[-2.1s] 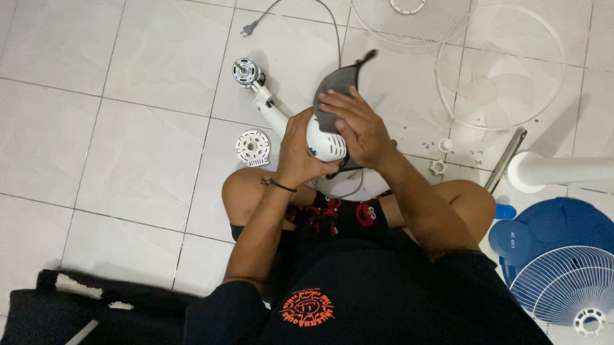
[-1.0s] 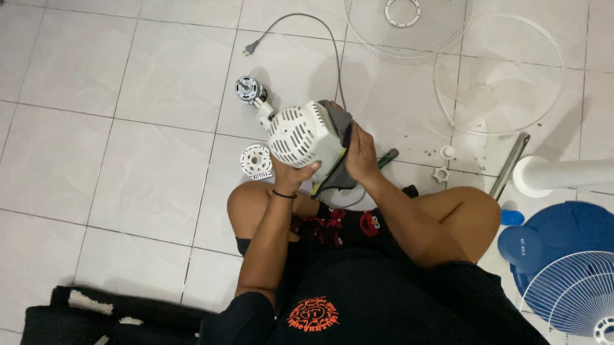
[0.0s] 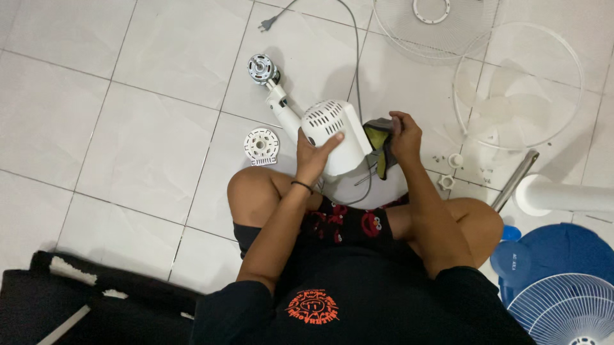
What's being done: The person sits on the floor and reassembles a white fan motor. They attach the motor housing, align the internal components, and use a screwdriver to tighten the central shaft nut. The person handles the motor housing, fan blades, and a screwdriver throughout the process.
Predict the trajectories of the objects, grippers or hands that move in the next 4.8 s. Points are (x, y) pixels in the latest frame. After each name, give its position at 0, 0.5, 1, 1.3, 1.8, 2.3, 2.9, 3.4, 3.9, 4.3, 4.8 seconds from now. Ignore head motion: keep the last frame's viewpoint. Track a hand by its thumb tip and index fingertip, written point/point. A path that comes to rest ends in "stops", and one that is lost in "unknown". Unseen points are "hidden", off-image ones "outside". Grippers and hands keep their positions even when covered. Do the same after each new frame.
white vented motor housing: (336, 134) (348, 141) (344, 139) (343, 147) (379, 155) (418, 159) (511, 105) (511, 82) (579, 84) (537, 84) (536, 101)
fan motor with white control neck: (281, 105) (281, 105) (281, 105) (281, 105) (294, 132) (296, 125) (357, 192) (366, 184) (374, 182) (383, 185) (383, 205)
gray and yellow cloth: (381, 144) (396, 162) stops
left hand: (341, 136)/(320, 123) (353, 145)/(328, 121) (335, 130)/(322, 128) (328, 131)/(329, 139) (299, 104)/(255, 109) (307, 110)/(303, 95) (350, 168)/(358, 136) (362, 145)/(359, 137) (368, 131)/(367, 122) (373, 132)/(368, 122) (367, 147)/(359, 128)
right hand: (395, 119)/(392, 113) (349, 158)/(372, 111) (343, 175)/(368, 109) (356, 158)/(358, 113) (413, 149)/(382, 135) (458, 165)/(434, 142) (543, 151)/(540, 105) (542, 132)/(550, 83) (570, 166)/outside (548, 153)/outside (559, 156)/outside

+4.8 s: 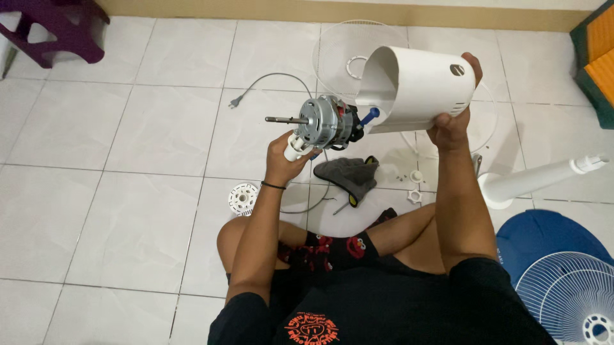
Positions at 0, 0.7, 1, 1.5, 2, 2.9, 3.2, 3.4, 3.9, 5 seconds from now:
white vented motor housing: (417, 88) (419, 137) (406, 147) (389, 150) (370, 163) (362, 170) (367, 168) (361, 170) (360, 163) (348, 138)
fan motor with white control neck: (309, 137) (314, 165) (315, 162) (327, 165) (325, 180) (320, 185) (320, 183) (321, 186) (331, 178) (326, 167)
left hand: (320, 149)/(311, 136) (311, 160)/(307, 146) (317, 169)/(310, 160) (330, 174)/(324, 159) (339, 185)/(332, 166) (337, 186)/(330, 172) (334, 187)/(325, 168) (337, 191)/(327, 175) (341, 192)/(333, 173) (346, 174)/(304, 147)
right hand: (441, 116)/(464, 64) (428, 169)/(468, 110) (414, 175)/(445, 121) (397, 182)/(427, 129) (381, 195)/(407, 139) (375, 204)/(394, 142) (380, 201)/(400, 140) (376, 202)/(393, 140) (383, 174)/(381, 139) (350, 158)/(339, 148)

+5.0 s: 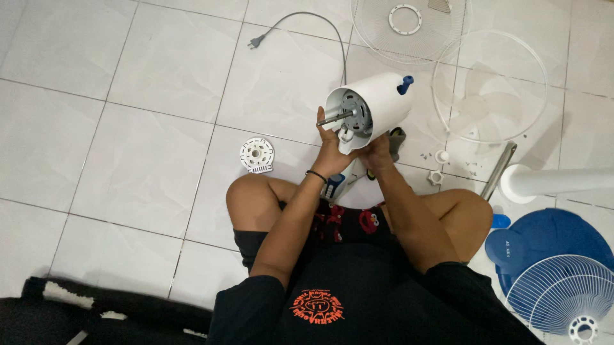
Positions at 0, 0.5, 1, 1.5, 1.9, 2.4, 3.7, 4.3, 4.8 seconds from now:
white vented motor housing: (376, 105) (387, 110) (402, 105) (400, 111) (385, 112) (371, 117) (368, 125) (368, 122) (361, 117)
fan motor with white control neck: (347, 137) (354, 146) (360, 145) (361, 145) (350, 154) (347, 164) (342, 172) stops
round white slotted motor cover plate: (256, 154) (256, 154) (257, 152) (274, 135) (329, 121) (343, 118) (335, 126) (339, 124) (324, 122)
left hand: (367, 147)/(324, 110) (366, 169)/(330, 119) (274, 168)/(238, 143) (290, 142)/(253, 122) (344, 162)/(316, 86) (348, 163)/(331, 87) (344, 168)/(326, 96) (346, 169)/(325, 97) (351, 162)/(302, 102)
right hand: (374, 129)/(363, 115) (389, 139)/(374, 115) (398, 139)/(381, 116) (396, 143)/(375, 117) (378, 143)/(375, 119) (365, 150)/(362, 127) (358, 160)/(358, 132) (360, 155)/(359, 131) (360, 148)/(358, 124)

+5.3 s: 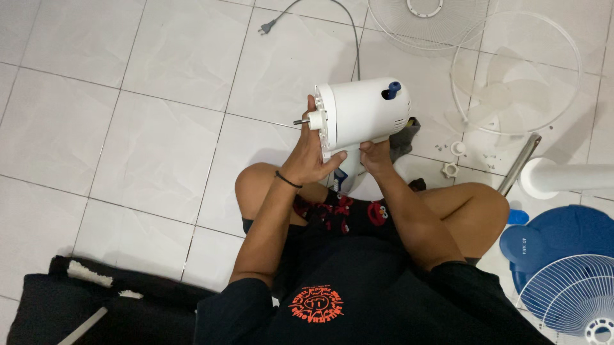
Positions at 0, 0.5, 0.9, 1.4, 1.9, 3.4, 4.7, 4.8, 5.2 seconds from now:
white vented motor housing: (368, 111) (366, 107) (367, 106) (367, 104) (360, 104) (361, 115) (362, 142) (360, 145) (380, 141)
fan motor with white control neck: (350, 161) (348, 159) (348, 158) (348, 158) (348, 158) (348, 166) (339, 189) (339, 190) (343, 186)
round white slotted motor cover plate: (323, 121) (318, 112) (322, 111) (322, 111) (316, 111) (315, 119) (317, 153) (317, 155) (340, 158)
left hand: (346, 155)/(317, 101) (328, 144)/(301, 92) (330, 146)/(313, 79) (332, 153)/(312, 83) (321, 130)/(305, 76) (325, 157)/(313, 84) (326, 195)/(316, 116) (324, 195)/(317, 117) (348, 207)/(338, 110)
right hand: (366, 145)/(366, 118) (364, 139)/(366, 115) (364, 139)/(361, 115) (363, 138)/(367, 113) (350, 136)/(351, 122) (343, 149)/(346, 139) (373, 159)/(373, 106) (370, 163)/(373, 109) (397, 154)/(388, 102)

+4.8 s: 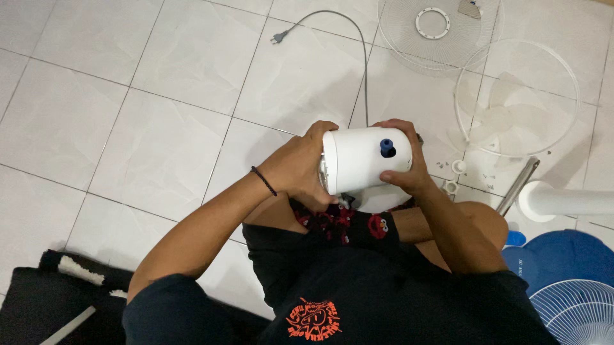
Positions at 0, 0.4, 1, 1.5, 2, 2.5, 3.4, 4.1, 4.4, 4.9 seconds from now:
white vented motor housing: (371, 157) (391, 154) (401, 137) (401, 130) (407, 122) (389, 108) (377, 123) (384, 119) (384, 126) (394, 124)
fan motor with white control neck: (347, 199) (350, 196) (354, 191) (355, 191) (359, 192) (363, 193) (370, 194) (362, 189) (359, 191) (364, 194)
round white slotted motor cover plate: (328, 163) (352, 167) (363, 149) (366, 152) (380, 142) (376, 141) (372, 162) (389, 159) (389, 166) (401, 164)
left hand: (333, 203)/(331, 126) (356, 217)/(353, 121) (370, 184)/(329, 117) (374, 184)/(367, 112) (392, 182)/(374, 104) (391, 170)/(361, 105) (368, 156)/(379, 101) (372, 173)/(361, 96) (374, 173)/(367, 101) (382, 187)/(369, 102)
right hand: (380, 175)/(385, 124) (407, 168)/(399, 117) (426, 146)/(406, 104) (431, 133)/(401, 97) (437, 123)/(402, 92) (407, 152)/(416, 89) (401, 159)/(395, 102) (402, 165)/(404, 89) (394, 162)/(378, 91) (441, 176)/(429, 77)

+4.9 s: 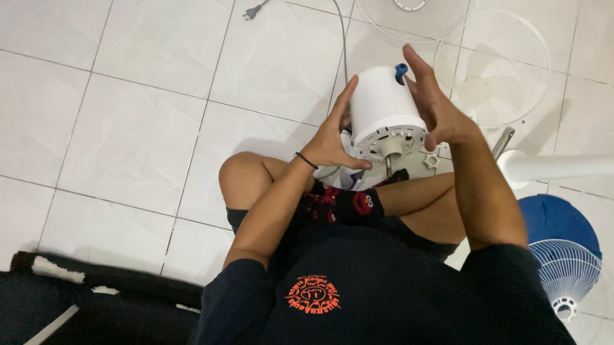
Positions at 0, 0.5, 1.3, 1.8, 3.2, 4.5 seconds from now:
white vented motor housing: (382, 99) (376, 93) (365, 89) (366, 85) (354, 82) (365, 95)
fan motor with white control neck: (353, 172) (356, 172) (358, 171) (360, 169) (359, 162) (324, 154)
round white slotted motor cover plate: (390, 140) (381, 132) (365, 128) (371, 124) (381, 105) (332, 130)
left hand: (371, 165)/(354, 77) (363, 159)/(345, 76) (353, 159)/(335, 70) (351, 168)/(333, 72) (374, 149)/(324, 77) (367, 155)/(304, 92)
right hand: (430, 149)/(416, 47) (378, 157)/(403, 75) (368, 161)/(394, 76) (373, 159)/(394, 81) (401, 123)/(376, 106) (335, 133)/(337, 122)

